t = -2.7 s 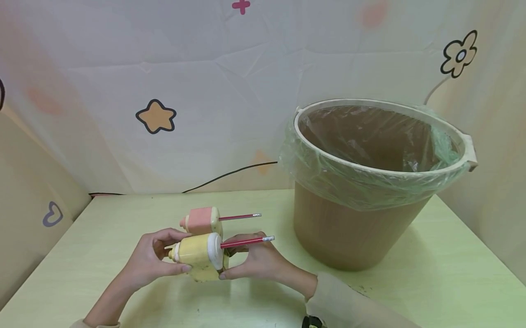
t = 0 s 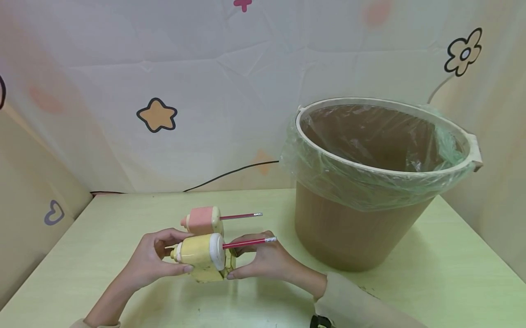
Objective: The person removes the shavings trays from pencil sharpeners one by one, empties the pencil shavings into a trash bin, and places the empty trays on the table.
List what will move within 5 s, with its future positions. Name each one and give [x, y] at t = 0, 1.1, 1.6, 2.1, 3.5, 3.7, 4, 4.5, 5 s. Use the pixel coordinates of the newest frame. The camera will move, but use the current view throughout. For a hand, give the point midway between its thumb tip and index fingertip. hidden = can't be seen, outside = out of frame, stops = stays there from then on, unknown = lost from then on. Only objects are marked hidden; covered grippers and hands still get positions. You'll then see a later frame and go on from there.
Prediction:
translucent yellow shavings tray: [229, 262] [231, 263] [230, 259] [232, 259] [239, 271] [241, 272] [242, 273] [243, 272] [247, 269]
right hand: [232, 256] [235, 256] [242, 253] [247, 254] [256, 262] [256, 262] [257, 262] [258, 262] [262, 260]

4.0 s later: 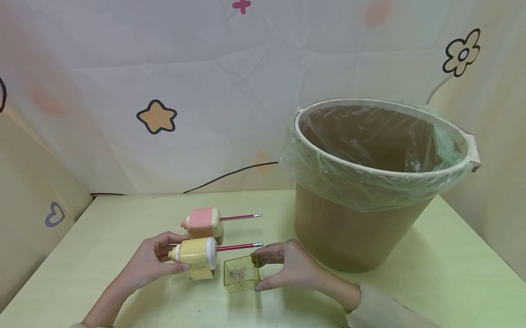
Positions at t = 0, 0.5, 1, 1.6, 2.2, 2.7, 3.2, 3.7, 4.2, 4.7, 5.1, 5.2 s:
translucent yellow shavings tray: [242, 273] [243, 272] [247, 270] [262, 258] [278, 228] [302, 190] [351, 143] [387, 121] [388, 126] [396, 130] [393, 133] [390, 132]
right hand: [257, 263] [258, 263] [262, 261] [277, 251] [293, 224] [320, 194] [371, 151] [398, 130] [398, 134] [404, 135] [399, 135] [398, 136]

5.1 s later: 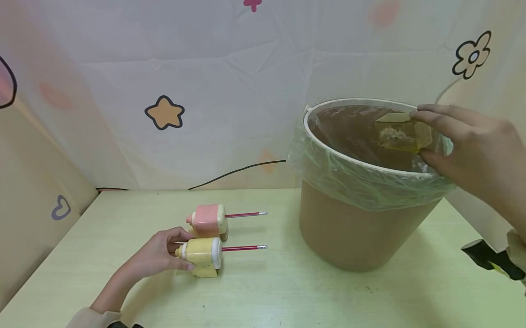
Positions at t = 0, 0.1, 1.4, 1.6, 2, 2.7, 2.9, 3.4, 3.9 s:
translucent yellow shavings tray: [404, 133] [401, 133] [403, 123] [406, 119] [412, 111] [387, 130] [376, 141] [340, 175] [289, 212]
right hand: [410, 136] [408, 137] [414, 125] [415, 123] [415, 123] [394, 145] [389, 154] [358, 183] [306, 215]

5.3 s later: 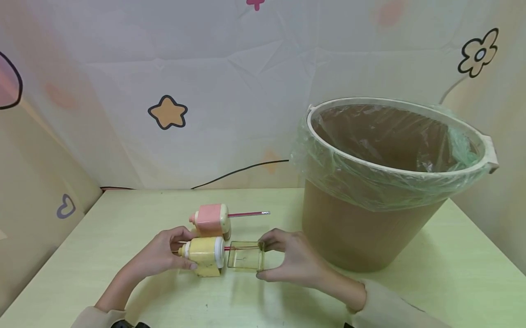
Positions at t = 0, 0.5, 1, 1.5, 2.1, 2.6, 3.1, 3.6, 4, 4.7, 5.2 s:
translucent yellow shavings tray: [245, 256] [242, 267] [241, 271] [242, 273] [241, 275] [239, 275] stops
left hand: [205, 249] [205, 250] [205, 250] [205, 250] [205, 249] [205, 248] [204, 248] [204, 248] [205, 245] [201, 234] [200, 225]
right hand: [262, 254] [257, 263] [255, 266] [254, 266] [256, 268] [256, 269] [253, 269] [255, 266] [267, 260] [267, 240] [262, 232]

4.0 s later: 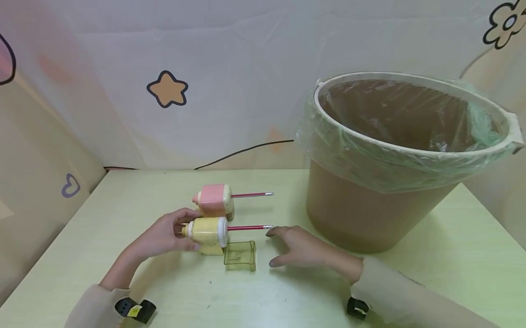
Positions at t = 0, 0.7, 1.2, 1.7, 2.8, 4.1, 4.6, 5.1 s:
left hand: [209, 227] [204, 216] [203, 208] [203, 201] [213, 195] [216, 191] [215, 186] [214, 184]
right hand: [270, 243] [271, 223] [266, 215] [262, 210] [247, 207] [236, 197] stops

